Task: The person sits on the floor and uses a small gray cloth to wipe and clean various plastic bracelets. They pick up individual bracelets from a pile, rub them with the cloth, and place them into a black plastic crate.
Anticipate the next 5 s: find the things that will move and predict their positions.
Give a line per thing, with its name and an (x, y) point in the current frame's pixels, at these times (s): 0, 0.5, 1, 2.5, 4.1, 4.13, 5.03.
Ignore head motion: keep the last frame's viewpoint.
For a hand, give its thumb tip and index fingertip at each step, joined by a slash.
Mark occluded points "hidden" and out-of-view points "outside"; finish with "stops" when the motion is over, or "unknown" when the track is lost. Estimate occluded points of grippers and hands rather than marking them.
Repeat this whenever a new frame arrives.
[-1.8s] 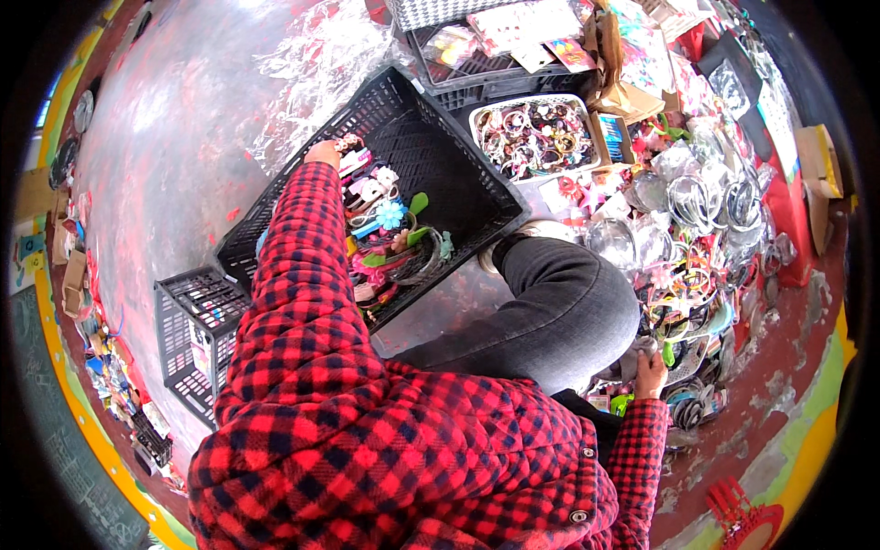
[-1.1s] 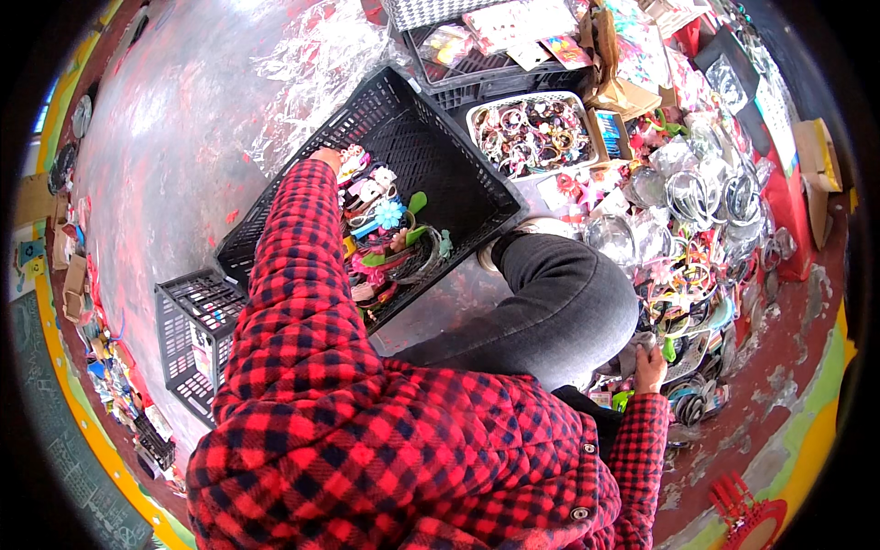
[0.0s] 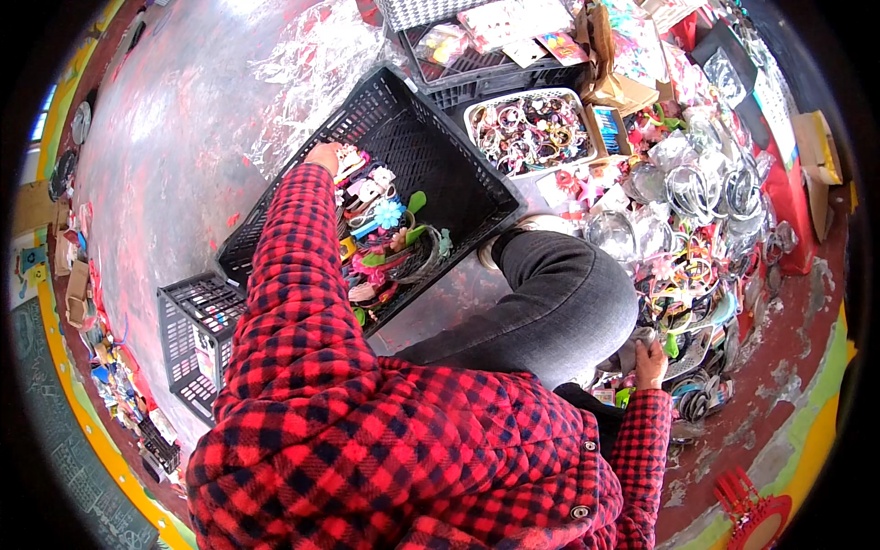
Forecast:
bright pink decorated band: (349, 158) (360, 154) (369, 154) (355, 155) (358, 166) stops
left hand: (333, 151)/(340, 146) (358, 157)/(359, 142) (356, 151)/(355, 134) (333, 172)/(330, 159) (348, 162)/(343, 162) (347, 160)/(342, 160) (358, 140)/(348, 132)

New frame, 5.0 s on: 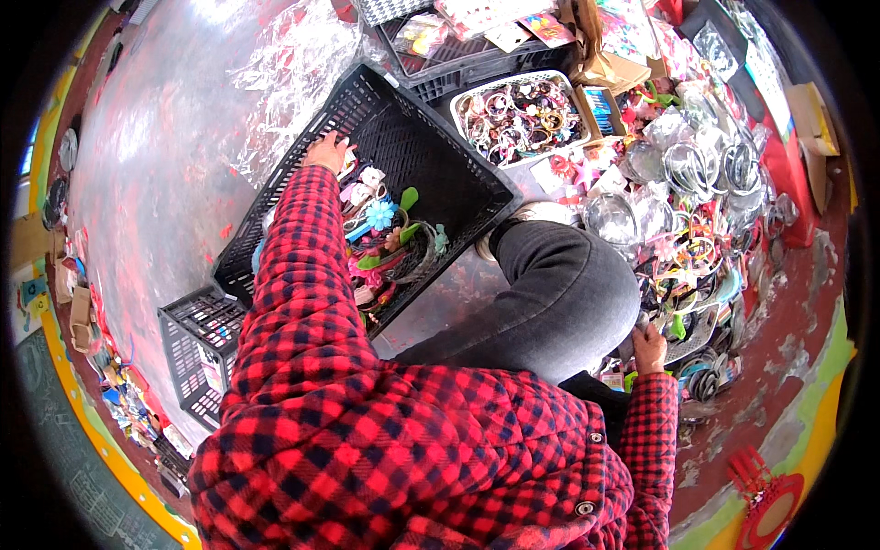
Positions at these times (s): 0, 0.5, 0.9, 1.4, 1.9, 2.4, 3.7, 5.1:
small gray cloth: (637, 331) (639, 326) (713, 373) (731, 454) (722, 449) (726, 428) (715, 400) (731, 354)
pale pink band with white tag: hidden hidden hidden hidden hidden (687, 231) (716, 310) (750, 330)
left hand: (345, 139)/(334, 132) (279, 162)/(294, 162) (301, 154)/(323, 162) (758, 216)/(738, 217) (691, 256)/(687, 261) (683, 232)/(687, 224) (695, 327)/(696, 324) (753, 326)/(745, 332)
right hand: (633, 331)/(637, 326) (653, 326)/(650, 319) (745, 406)/(748, 373) (744, 482)/(759, 459) (738, 453)/(747, 444) (739, 424)/(745, 415) (741, 398)/(743, 385) (731, 359)/(731, 348)

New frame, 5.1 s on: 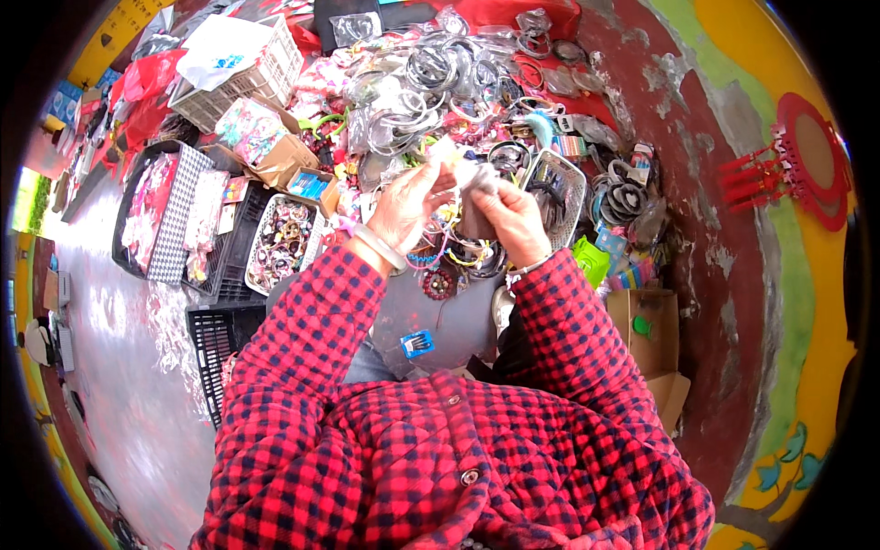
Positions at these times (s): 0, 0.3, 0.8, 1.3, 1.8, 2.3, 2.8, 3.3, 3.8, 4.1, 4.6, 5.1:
small gray cloth: (477, 190) (474, 193) (471, 195) (471, 199) (463, 207) (466, 212) (461, 211) (452, 221) (437, 221) (441, 222) (438, 225) (452, 220)
pale pink band with white tag: (451, 159) (461, 153) (464, 153) (451, 146) (451, 166) (445, 176) (467, 166) (429, 188) (435, 180) (428, 182) (442, 176) (420, 181)
left hand: (430, 161)/(453, 167) (444, 164)/(466, 162) (444, 167)/(463, 166) (430, 150)/(450, 164) (426, 159)/(447, 159) (410, 143)/(435, 155) (432, 169)/(449, 184) (390, 154)/(390, 170) (400, 160)/(399, 181) (385, 146)/(376, 166) (403, 155)/(399, 175) (370, 140)/(360, 164)
right hand: (479, 193)/(471, 188) (462, 211)/(464, 199) (464, 213)/(470, 197) (468, 214)/(462, 186) (458, 226)/(448, 197) (460, 228)/(461, 212) (453, 228)/(453, 214) (453, 244)/(449, 222) (436, 245)/(427, 220) (447, 246)/(447, 230) (440, 245)/(443, 230) (459, 238)/(462, 224)

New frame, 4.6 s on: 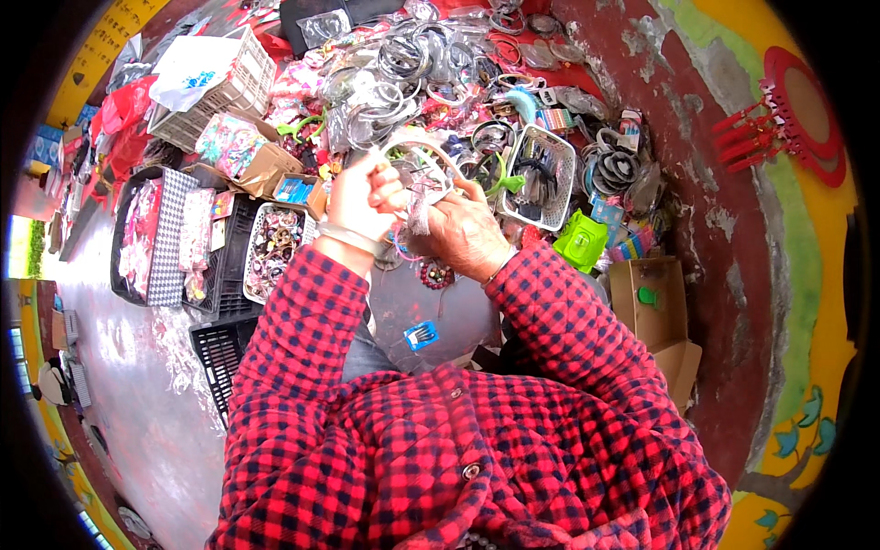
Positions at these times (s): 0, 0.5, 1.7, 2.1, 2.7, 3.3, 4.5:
small gray cloth: (421, 216) (435, 209) (486, 215) (484, 221) (510, 169) (462, 190) (469, 195)
pale pink band with white tag: (418, 165) (395, 173) (447, 224) (453, 226) (428, 184) (447, 214) (441, 206)
left hand: (376, 149)/(374, 170) (338, 139)/(331, 165) (408, 192)/(437, 209) (434, 242)/(441, 243) (427, 199)/(429, 201) (456, 226)/(433, 229) (456, 219)/(456, 222)
right hand: (425, 235)/(426, 220) (444, 226)/(446, 211) (488, 210)/(467, 202) (481, 214)/(467, 208) (538, 147)/(517, 141) (465, 200)/(459, 182) (476, 186)/(462, 170)

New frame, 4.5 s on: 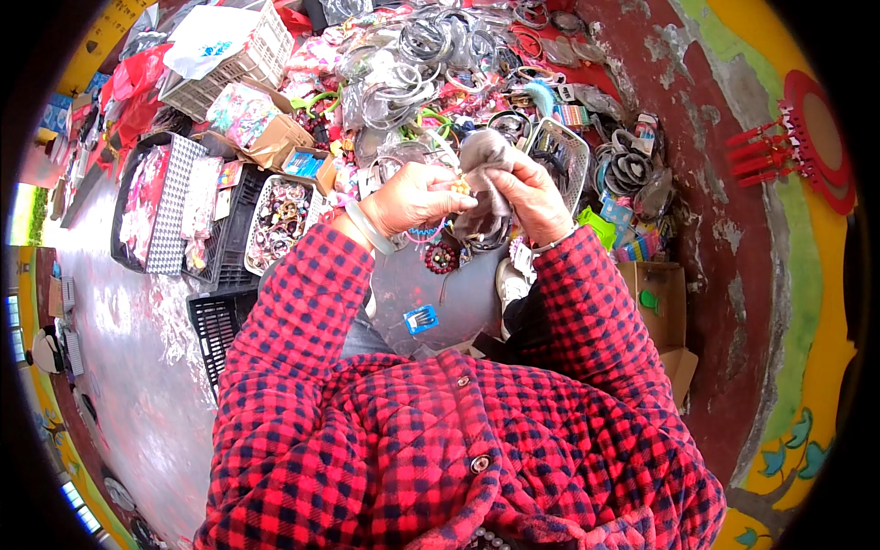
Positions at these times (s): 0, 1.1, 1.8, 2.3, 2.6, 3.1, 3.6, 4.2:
small gray cloth: (485, 179) (453, 149) (464, 176) (461, 176) (462, 176) (461, 178) (454, 188) (471, 194)
pale pink band with white tag: (457, 187) (430, 137) (424, 136) (460, 132) (462, 132) (467, 136) (444, 141) (457, 135)
left hand: (472, 201)/(471, 204) (423, 126)/(451, 121) (412, 127)/(433, 128) (409, 130)/(424, 139) (424, 137)/(433, 140) (442, 148)/(440, 145) (417, 140)/(420, 143) (445, 150)/(459, 154)
right hand: (494, 170)/(481, 153) (455, 194)/(445, 179) (461, 178)/(457, 164) (468, 190)/(467, 182) (468, 193)/(468, 179) (466, 195)/(469, 184) (467, 204)/(463, 185) (474, 167)/(469, 159)

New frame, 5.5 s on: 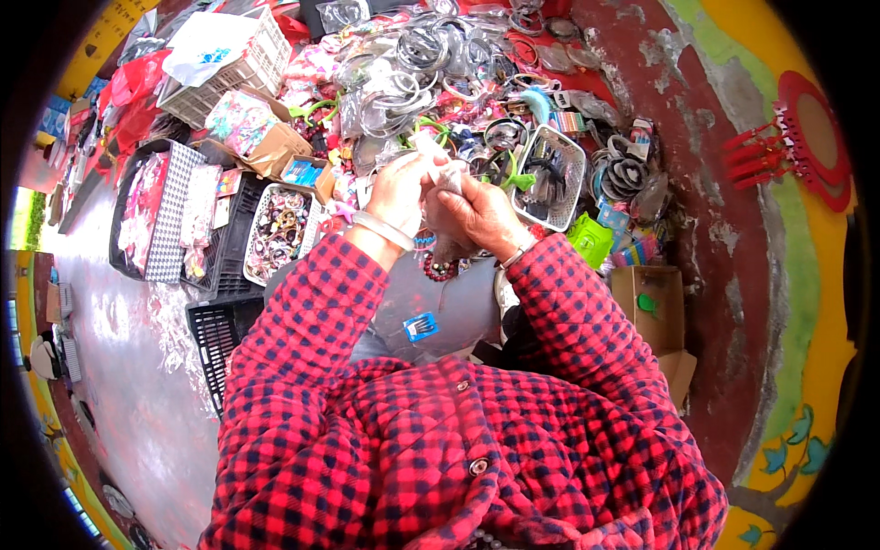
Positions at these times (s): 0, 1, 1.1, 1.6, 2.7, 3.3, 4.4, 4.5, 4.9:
small gray cloth: (448, 199) (430, 214) (430, 214) (478, 172) (486, 189) (531, 162) (444, 187) (446, 187) (441, 196)
pale pink band with white tag: (433, 154) (418, 163) (418, 162) (409, 140) (445, 175) (428, 153) stops
left hand: (427, 153)/(444, 154) (376, 121)/(385, 132) (375, 121)/(383, 132) (427, 155)/(434, 133) (473, 220)/(475, 216) (423, 143)/(450, 140) (409, 153)/(424, 160) (409, 146)/(423, 150) (406, 144)/(419, 158)
right hand: (444, 199)/(440, 187) (431, 226)/(443, 220) (432, 227)/(445, 221) (493, 173)/(484, 144) (489, 175)/(493, 163) (555, 143)/(544, 127) (449, 199)/(456, 190) (449, 198)/(454, 190) (448, 211)/(448, 199)

